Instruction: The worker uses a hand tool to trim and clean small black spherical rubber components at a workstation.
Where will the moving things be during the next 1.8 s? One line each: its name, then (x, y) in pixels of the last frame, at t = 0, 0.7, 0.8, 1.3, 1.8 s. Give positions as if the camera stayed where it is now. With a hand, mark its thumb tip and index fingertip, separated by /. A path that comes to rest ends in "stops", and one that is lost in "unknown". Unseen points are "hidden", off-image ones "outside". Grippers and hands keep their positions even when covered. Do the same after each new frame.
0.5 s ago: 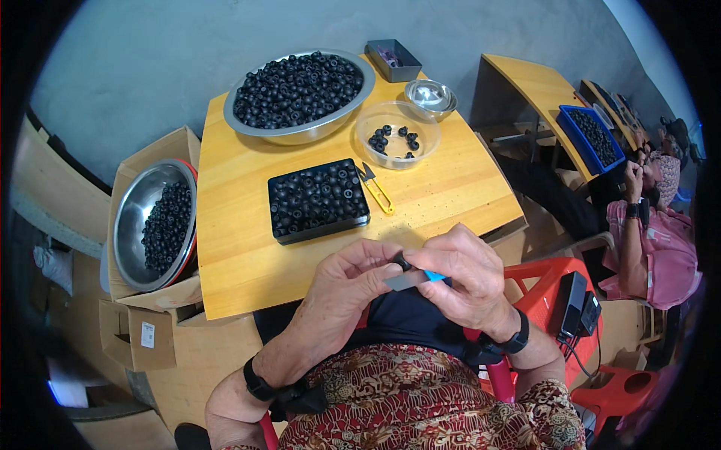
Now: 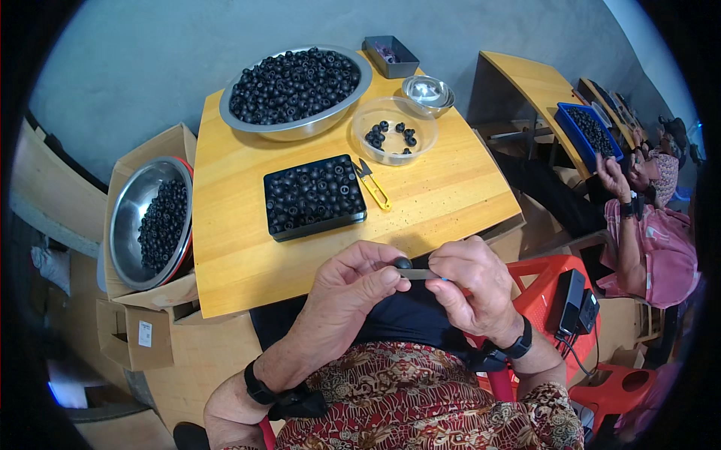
blue-handled metal blade tool: (422, 274) (408, 276) (406, 279) (409, 279) (413, 279)
left hand: (388, 275)/(395, 254) (391, 277)/(395, 263) (391, 280)/(396, 266) (390, 276)/(389, 271) (390, 274)/(390, 265)
right hand: (422, 286)/(434, 269) (426, 281)/(424, 265) (427, 282)/(423, 268) (434, 254)/(444, 237) (409, 286)/(413, 254)

